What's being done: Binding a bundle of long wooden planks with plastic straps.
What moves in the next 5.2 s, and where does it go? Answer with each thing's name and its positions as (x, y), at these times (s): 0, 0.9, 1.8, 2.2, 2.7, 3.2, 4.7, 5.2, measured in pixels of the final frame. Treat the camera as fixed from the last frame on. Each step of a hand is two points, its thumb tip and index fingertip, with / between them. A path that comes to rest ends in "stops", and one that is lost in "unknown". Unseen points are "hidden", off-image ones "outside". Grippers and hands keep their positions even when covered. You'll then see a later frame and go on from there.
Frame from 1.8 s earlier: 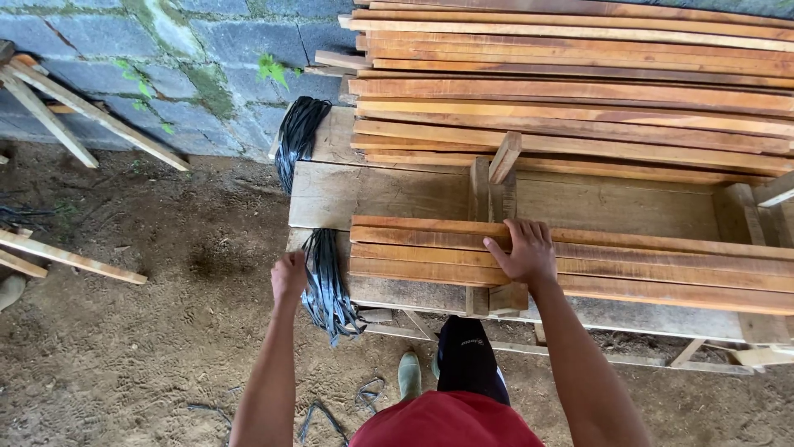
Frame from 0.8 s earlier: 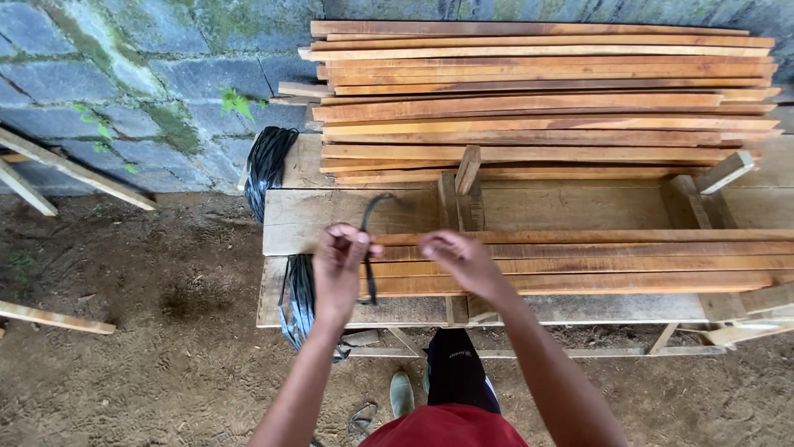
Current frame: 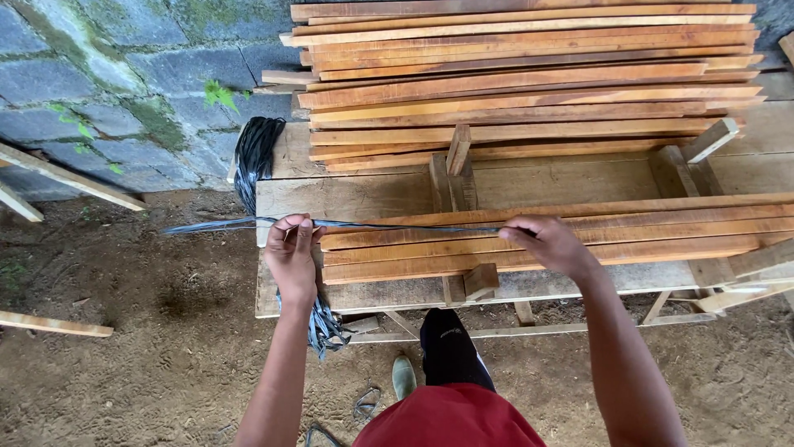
black plastic strap: (360, 226) (401, 215) (433, 195) (419, 195) (414, 202) (479, 193) (449, 242) (435, 205)
left hand: (304, 222)/(301, 220) (395, 215)/(392, 214) (437, 308)/(440, 304) (439, 289)/(432, 279) (443, 280)/(435, 264) (437, 287)/(427, 268) (445, 301)/(454, 294) (437, 257)/(443, 252)
right hand: (507, 235)/(503, 242) (454, 222)/(447, 214) (436, 212)/(431, 213) (416, 214)/(443, 226) (411, 211)/(442, 226) (423, 207)/(434, 214) (456, 225)/(446, 221) (434, 214)/(437, 217)

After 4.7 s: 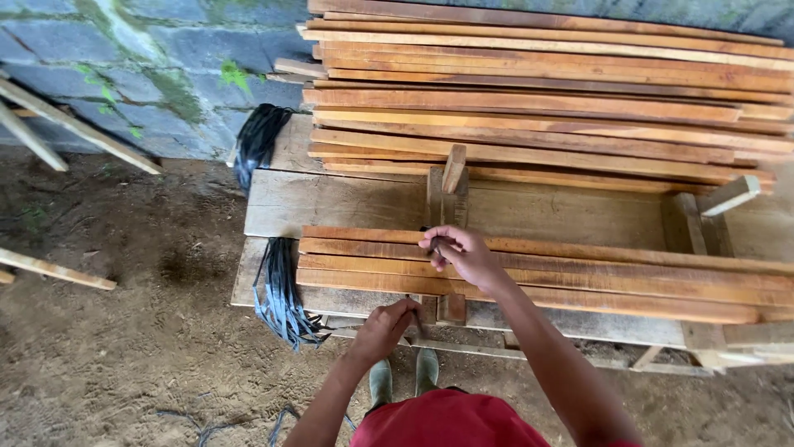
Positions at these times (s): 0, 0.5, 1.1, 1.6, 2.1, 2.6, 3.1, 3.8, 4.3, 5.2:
black plastic strap: (427, 258) (419, 218) (409, 258) (414, 253) (416, 259) (414, 257) (412, 263) (408, 264) (405, 269) (415, 272)
left hand: (414, 318)/(424, 312) (409, 273)/(416, 269) (412, 227)/(418, 224) (423, 227)/(429, 228) (423, 229)/(429, 233) (414, 225)/(423, 227) (414, 229)/(421, 230) (405, 228)/(415, 231) (419, 242)/(416, 242) (417, 241)/(421, 250)
right hand: (435, 242)/(427, 236) (419, 226)/(422, 229) (423, 216)/(427, 215) (439, 234)/(427, 222) (424, 211)/(426, 204) (521, 128)/(521, 134) (510, 189)/(510, 208) (440, 215)/(430, 210) (424, 233)/(420, 228) (431, 246)/(430, 247)

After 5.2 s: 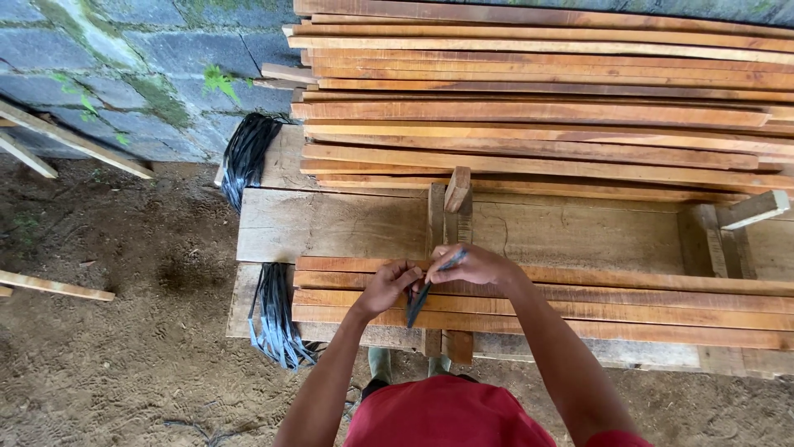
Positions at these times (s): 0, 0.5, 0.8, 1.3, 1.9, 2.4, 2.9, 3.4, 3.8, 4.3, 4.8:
left hand: (417, 268)/(421, 277) (407, 250)/(418, 271) (411, 254)/(417, 268) (392, 256)/(389, 272) (411, 258)/(404, 271) (402, 254)/(404, 259) (389, 259)/(400, 273) (401, 277)/(402, 295) (408, 288)/(420, 296) (397, 268)/(407, 276) (403, 287)/(412, 304)
right hand: (432, 277)/(431, 276) (418, 267)/(418, 264) (429, 269)/(426, 263) (442, 256)/(443, 253) (415, 248)/(417, 251) (415, 224)/(412, 233) (431, 218)/(426, 226) (412, 219)/(412, 235) (394, 240)/(398, 254) (396, 227)/(402, 242) (401, 228)/(404, 244)

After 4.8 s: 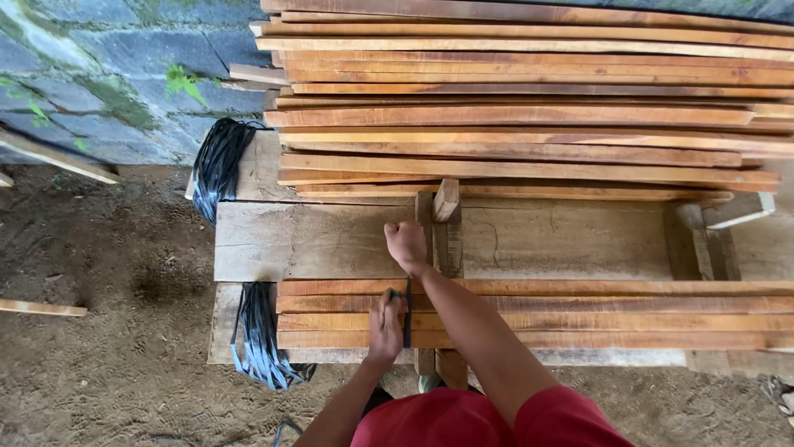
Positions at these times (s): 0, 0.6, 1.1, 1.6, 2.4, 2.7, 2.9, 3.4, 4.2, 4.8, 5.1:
left hand: (397, 296)/(406, 312) (396, 294)/(406, 311) (393, 304)/(400, 304) (394, 309)/(407, 310) (403, 312)/(408, 298) (405, 312)/(415, 311) (407, 308)/(414, 314) (393, 286)/(397, 306) (382, 242)/(381, 254) (402, 259)/(400, 279) (407, 258)/(407, 266)
right hand: (391, 230)/(395, 246) (383, 239)/(390, 251) (386, 235)/(392, 248) (380, 244)/(387, 262) (387, 228)/(391, 249) (381, 237)/(387, 255) (381, 237)/(388, 256) (424, 213)/(418, 234) (415, 296)/(405, 279) (413, 290)/(403, 281) (430, 272)/(418, 262)

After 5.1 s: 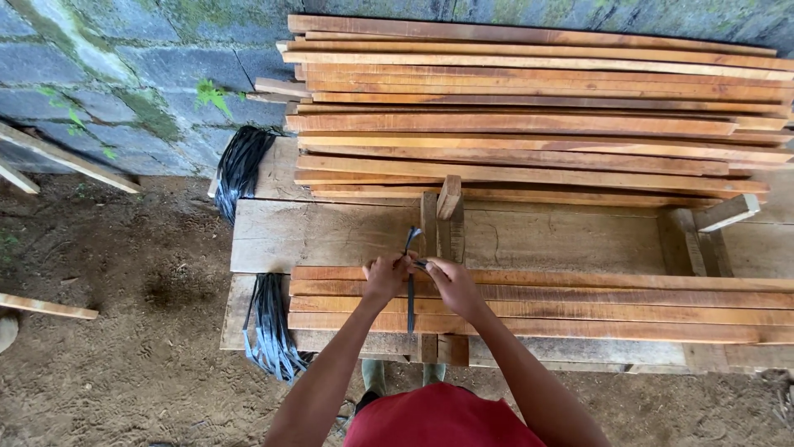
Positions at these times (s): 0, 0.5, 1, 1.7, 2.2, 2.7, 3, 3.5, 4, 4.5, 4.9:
left hand: (413, 256)/(413, 265) (418, 268)/(413, 264) (417, 268)/(414, 265) (413, 276)/(414, 265) (412, 270)/(399, 270) (414, 270)/(401, 267) (409, 271)/(409, 269) (413, 270)/(410, 268) (407, 275)/(404, 275) (409, 280)/(406, 286) (411, 279)/(406, 285)
right hand: (434, 267)/(424, 259) (410, 240)/(405, 231) (411, 254)/(417, 236) (424, 271)/(415, 259) (419, 269)/(415, 264) (413, 263)/(424, 279) (414, 260)/(426, 269) (416, 258)/(413, 270) (402, 254)/(411, 252) (408, 246)/(405, 242) (408, 243)/(403, 238)

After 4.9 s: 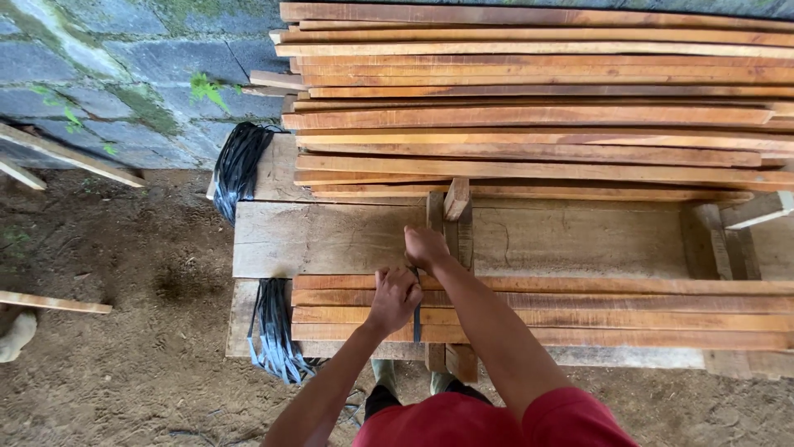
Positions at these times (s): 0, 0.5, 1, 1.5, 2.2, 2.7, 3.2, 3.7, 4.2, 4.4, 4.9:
black plastic strap: hidden hidden hidden hidden hidden hidden hidden (308, 371) (433, 321) (515, 321) (629, 337)
left hand: (419, 286)/(414, 293) (415, 290)/(415, 291) (407, 273)/(403, 273) (408, 280)/(405, 271) (409, 306)/(407, 278) (284, 315)/(274, 320) (274, 310)/(274, 316) (286, 333)/(300, 341) (432, 336)/(434, 337) (518, 338)/(511, 334) (629, 364)/(607, 347)
right hand: (415, 245)/(410, 239) (444, 258)/(457, 252) (462, 273)/(477, 269) (469, 283)/(480, 267) (468, 282)/(479, 267) (463, 281)/(474, 264) (461, 282)/(473, 266) (463, 282)/(474, 266) (485, 293)/(481, 274) (543, 324)/(520, 321) (650, 364)/(643, 369)

